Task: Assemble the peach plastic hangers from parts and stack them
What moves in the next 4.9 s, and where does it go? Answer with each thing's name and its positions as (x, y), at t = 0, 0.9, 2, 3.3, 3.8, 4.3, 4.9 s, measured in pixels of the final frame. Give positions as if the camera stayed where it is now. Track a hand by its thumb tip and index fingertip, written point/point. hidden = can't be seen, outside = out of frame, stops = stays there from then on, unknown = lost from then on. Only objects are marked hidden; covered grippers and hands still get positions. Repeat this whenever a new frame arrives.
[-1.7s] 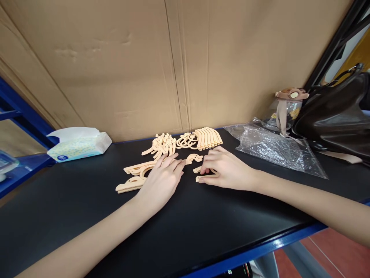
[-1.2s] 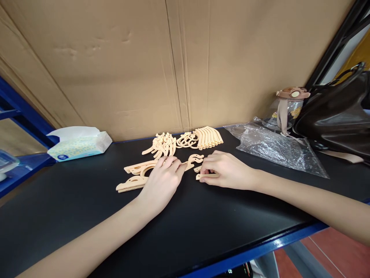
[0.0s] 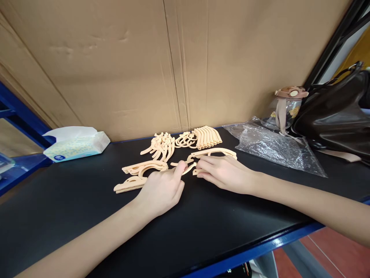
peach folding hanger: (213, 154) (210, 155) (209, 159) (208, 163) (206, 167) (207, 169) (210, 176)
left hand: (176, 178)/(183, 171) (186, 175)/(182, 185) (196, 184)/(182, 186) (194, 189)/(185, 191) (195, 187)/(185, 192) (195, 188)/(185, 192) (187, 202)/(187, 205)
right hand: (199, 174)/(203, 174) (200, 176)/(200, 176) (200, 183)/(200, 182) (200, 188)/(201, 187) (201, 183)/(200, 180) (205, 164)/(203, 165) (204, 163)/(202, 164)

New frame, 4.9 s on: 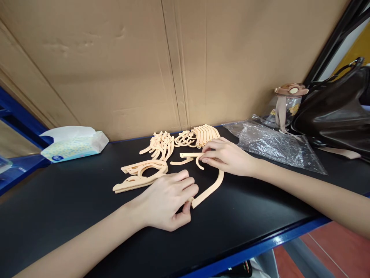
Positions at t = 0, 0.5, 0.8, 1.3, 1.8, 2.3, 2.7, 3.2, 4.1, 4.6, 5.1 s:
peach folding hanger: (209, 175) (209, 175) (208, 175) (208, 175) (206, 174) (207, 177) (207, 181) (193, 203) (191, 202) (194, 197) (196, 192)
small curved peach hanger clip: (186, 161) (186, 161) (186, 161) (186, 161) (186, 161) (186, 161) (186, 161) (186, 161) (201, 161) (209, 170) (209, 167)
left hand: (186, 201)/(186, 204) (183, 195)/(194, 200) (195, 201)/(194, 201) (194, 198)/(201, 195) (190, 189)/(206, 186) (190, 187)/(204, 183) (181, 182)/(203, 177) (191, 185)/(196, 178) (189, 181)/(193, 182) (188, 184)/(192, 178) (200, 195)/(200, 169)
right hand: (203, 161)/(202, 163) (204, 160)/(202, 162) (204, 160)/(201, 161) (203, 163)/(202, 165) (204, 169)/(203, 172) (206, 171)/(210, 175) (206, 175)/(206, 178) (205, 191)/(200, 192) (206, 161)/(199, 162) (210, 168)/(211, 172) (209, 170)/(212, 170)

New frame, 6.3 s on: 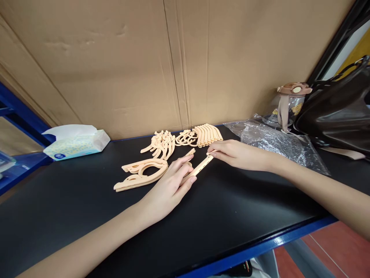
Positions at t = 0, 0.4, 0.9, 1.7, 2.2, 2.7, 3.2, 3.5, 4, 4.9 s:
small curved peach hanger clip: (212, 152) (216, 154) (217, 157) (218, 156) (215, 158) stops
left hand: (194, 177)/(193, 182) (196, 179)/(197, 182) (198, 181)/(197, 185) (197, 181)/(198, 183) (194, 179)/(192, 185) (196, 183)/(192, 185) (197, 183)/(193, 184) (196, 184)/(195, 184) (194, 181)/(193, 184) (195, 182)/(194, 184)
right hand: (211, 153)/(216, 160) (217, 157)/(223, 163) (212, 166)/(231, 163) (212, 165)/(231, 165) (208, 164)/(225, 163) (209, 167)/(226, 164) (209, 167)/(227, 163) (209, 169)/(227, 166) (208, 166)/(224, 165) (208, 164)/(226, 166)

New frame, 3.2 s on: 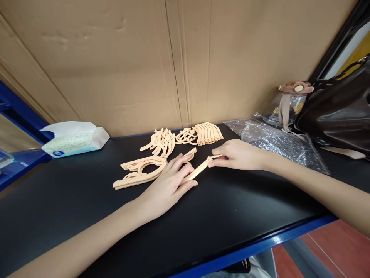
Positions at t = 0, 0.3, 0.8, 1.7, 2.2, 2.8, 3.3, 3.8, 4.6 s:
peach folding hanger: (194, 170) (194, 171) (194, 169) (195, 169) (195, 169) (198, 170) (197, 174) (195, 177) (193, 179)
small curved peach hanger clip: (216, 157) (216, 158) (214, 156) (215, 157) (214, 157) (218, 159) (214, 166) (209, 161) (211, 176)
left hand: (196, 181)/(193, 182) (196, 182)/(195, 182) (194, 179)/(193, 182) (194, 180)/(194, 182) (195, 179)/(196, 181) (195, 179)/(200, 181) (193, 183)/(200, 185) (199, 185)/(199, 161) (201, 190)/(196, 157)
right hand: (209, 165)/(227, 161) (209, 167)/(228, 164) (208, 164)/(225, 164) (208, 162)/(226, 164) (209, 162)/(224, 162) (217, 164)/(222, 165) (220, 164)/(218, 169) (210, 174)/(220, 174) (208, 194)/(205, 181)

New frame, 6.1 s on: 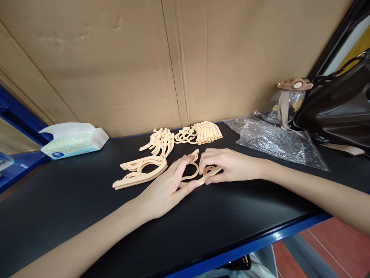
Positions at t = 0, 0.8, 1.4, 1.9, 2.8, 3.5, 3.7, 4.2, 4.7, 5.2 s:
peach folding hanger: (194, 175) (198, 177) (210, 178) (207, 183) (197, 166) (197, 168) (197, 169) (193, 166) (144, 155) (143, 165)
small curved peach hanger clip: (210, 170) (205, 169) (203, 166) (195, 174) (186, 172) (186, 175) (186, 175) (183, 173) (132, 161) (129, 171)
left hand: (196, 182)/(198, 159) (185, 173)/(200, 166) (193, 181)/(201, 165) (202, 198)/(199, 166) (192, 179)/(190, 155) (195, 183)/(196, 155) (195, 183)/(196, 156) (190, 178)/(192, 150) (146, 163)/(144, 141) (140, 169)/(142, 150)
right hand: (207, 182)/(204, 177) (213, 170)/(208, 167) (210, 163)/(206, 162) (206, 169)/(200, 169) (206, 159)/(204, 161) (206, 164)/(204, 164) (206, 164)/(204, 163) (203, 143)/(205, 156) (203, 160)/(204, 164) (202, 162)/(204, 165)

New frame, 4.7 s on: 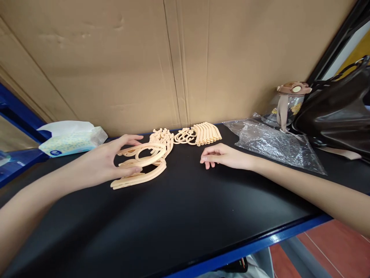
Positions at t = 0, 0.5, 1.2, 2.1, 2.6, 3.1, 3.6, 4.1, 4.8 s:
peach folding hanger: (143, 155) (142, 165) (142, 168) hidden hidden (138, 167) stops
small curved peach hanger clip: (132, 161) (129, 171) (130, 173) hidden hidden (126, 173) stops
left hand: (146, 163)/(144, 141) (139, 169)/(142, 150) (141, 173)/(143, 153) unknown
right hand: (202, 161)/(203, 165) (202, 163)/(203, 166) (201, 162)/(202, 167) (202, 162)/(202, 167) (201, 162)/(203, 167) (202, 163)/(203, 168) (202, 161)/(203, 167) (219, 134)/(218, 135) (221, 136)/(216, 133)

